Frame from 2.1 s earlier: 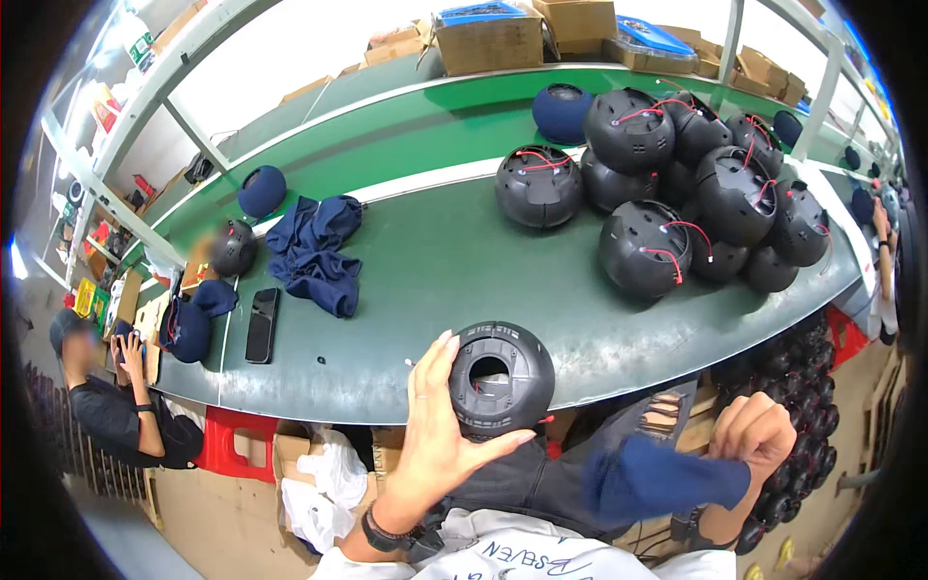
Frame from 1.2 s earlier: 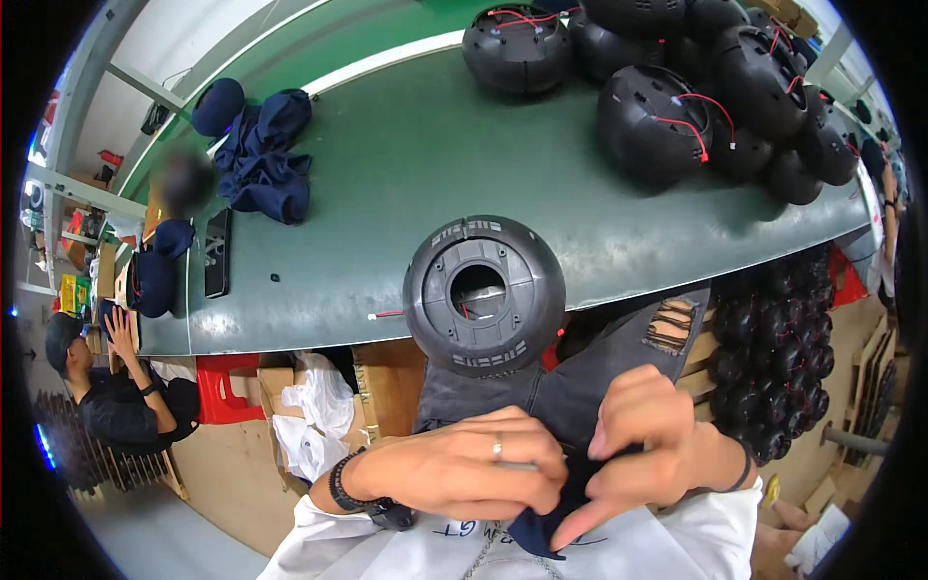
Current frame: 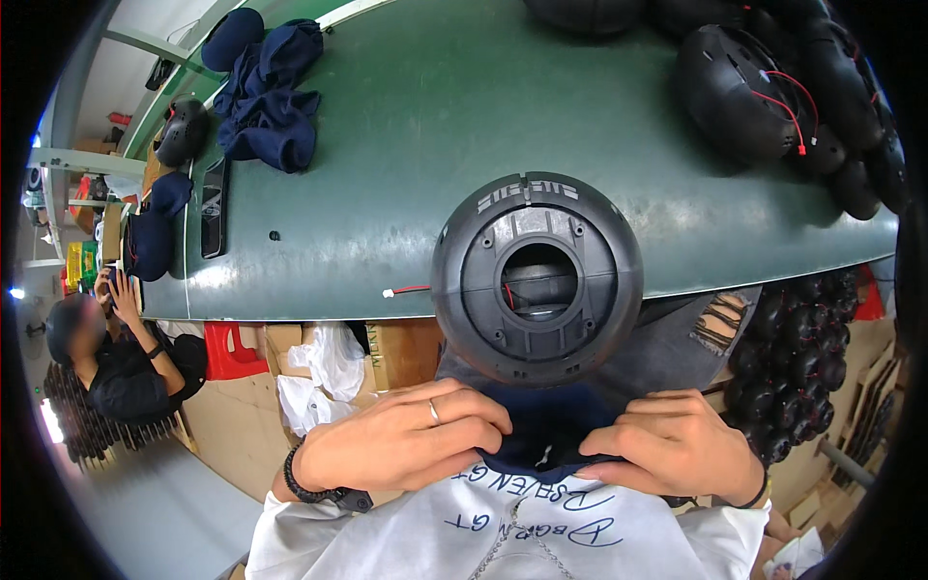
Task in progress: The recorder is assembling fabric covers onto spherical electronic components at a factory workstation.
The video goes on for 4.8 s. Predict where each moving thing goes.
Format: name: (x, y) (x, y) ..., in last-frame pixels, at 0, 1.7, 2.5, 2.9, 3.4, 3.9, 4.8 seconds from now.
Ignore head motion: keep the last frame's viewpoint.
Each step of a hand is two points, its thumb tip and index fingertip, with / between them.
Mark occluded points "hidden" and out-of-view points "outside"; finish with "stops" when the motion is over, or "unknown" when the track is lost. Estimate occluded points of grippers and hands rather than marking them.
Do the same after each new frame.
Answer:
black spherical housing with red wires: (536, 278) (544, 276) (542, 248) (541, 234) (539, 196) (536, 198) (526, 186)
navy fabric cover: (544, 435) (541, 408) (550, 372) (551, 355) (550, 308) (555, 315) (558, 301)
left hand: (486, 470)/(503, 441) (494, 387)/(461, 349) (465, 365)/(434, 340) (458, 347)/(427, 327) (449, 270)/(428, 265) (467, 288)/(447, 273) (468, 276)/(444, 282)
right hand: (588, 476)/(597, 453) (565, 395)/(635, 366) (619, 385)/(668, 331) (635, 362)/(676, 320) (663, 264)/(684, 286) (665, 305)/(688, 277) (629, 211)/(657, 254)

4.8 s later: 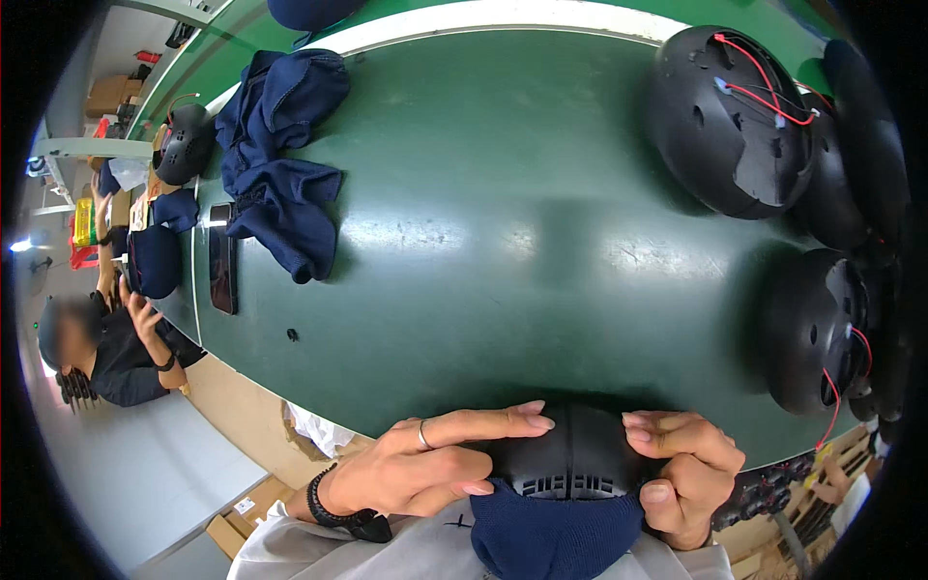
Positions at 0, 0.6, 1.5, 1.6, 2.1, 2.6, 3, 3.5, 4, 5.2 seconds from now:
black spherical housing with red wires: (566, 471) (564, 472) (570, 475) (570, 485) (565, 482) (582, 453) (563, 454) (563, 462) (572, 467) (610, 396)
navy fabric cover: (555, 534) (560, 532) (567, 511) (568, 497) (563, 486) (582, 453) (569, 451) (568, 458) (575, 466) (610, 396)
left hand: (492, 489)/(470, 471) (484, 481)/(474, 472) (497, 471)/(483, 463) (495, 465)/(486, 451) (491, 440)/(487, 424) (459, 477)/(447, 384) (459, 500)/(501, 378) (465, 508)/(500, 386) (477, 511)/(527, 404) (623, 409)/(634, 395)
right hand: (638, 499)/(656, 474) (639, 486)/(641, 468) (644, 450)/(684, 459) (641, 441)/(689, 450) (621, 415)/(657, 421) (575, 505)/(575, 456) (575, 483)/(568, 420) (572, 486)/(582, 393) (551, 507)/(569, 424) (585, 462)/(715, 349)

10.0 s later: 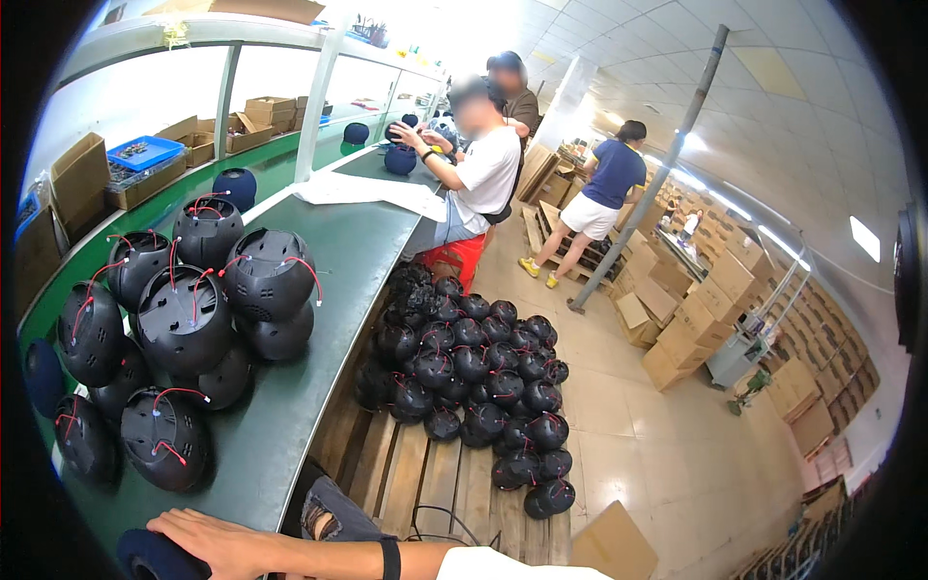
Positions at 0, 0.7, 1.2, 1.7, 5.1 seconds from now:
black spherical housing with red wires: (161, 558) (160, 559) (161, 570) (166, 579) hidden
navy fabric cover: (161, 558) (160, 559) (161, 570) (166, 579) hidden
left hand: (323, 572)/(318, 561) (322, 570)/(310, 559) (325, 568)/(316, 558) (337, 571)/(333, 565) outside/(350, 559)

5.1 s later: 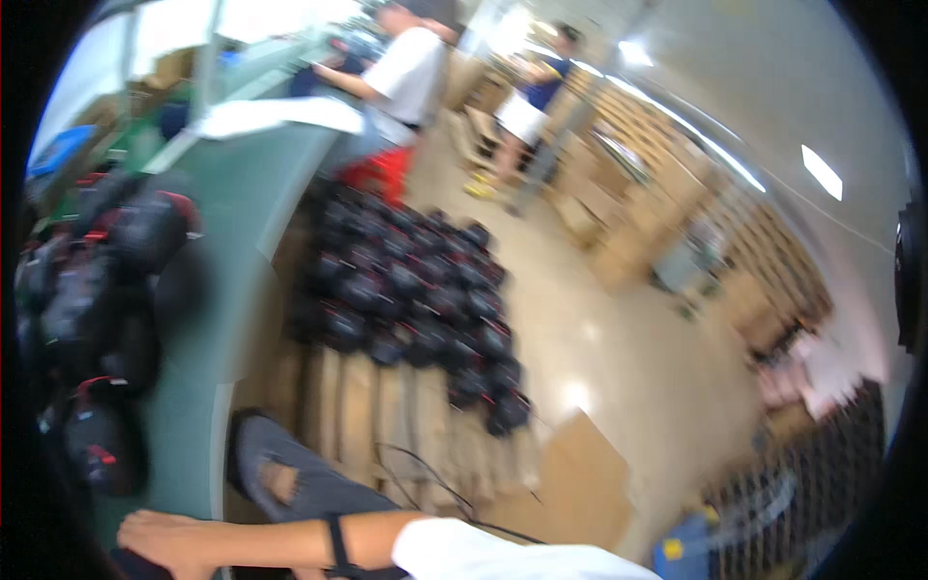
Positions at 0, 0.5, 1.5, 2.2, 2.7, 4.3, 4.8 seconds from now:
left hand: (317, 545)/(306, 520) (335, 552)/(319, 526) unknown

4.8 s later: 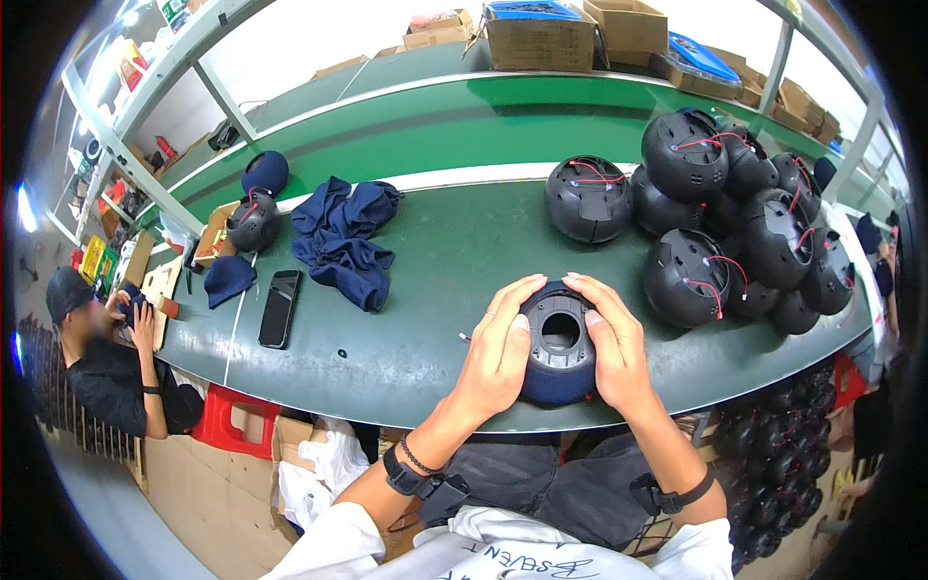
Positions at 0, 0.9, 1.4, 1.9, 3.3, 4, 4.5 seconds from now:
black spherical housing with red wires: (557, 344) (563, 360) (429, 425) (192, 331) (157, 333) hidden hidden
navy fabric cover: (557, 365) (562, 373) (432, 439) (192, 331) (157, 333) hidden hidden
black spherical housing with red wires: (587, 200) (587, 200) (587, 200) (587, 200) (565, 281) (537, 390) (542, 399)
left hand: (524, 320)/(540, 283) (494, 401)/(482, 342) (499, 391)/(457, 327) (212, 312)/(200, 313) (536, 251)/(537, 264) (512, 406)/(481, 350) (481, 397)/(444, 333)
right hand: (594, 317)/(573, 284) (539, 474)/(558, 456) (530, 402)/(564, 327) (666, 401)/(685, 333) (595, 374)/(663, 276) (563, 391)/(586, 335) (572, 412)/(603, 338)

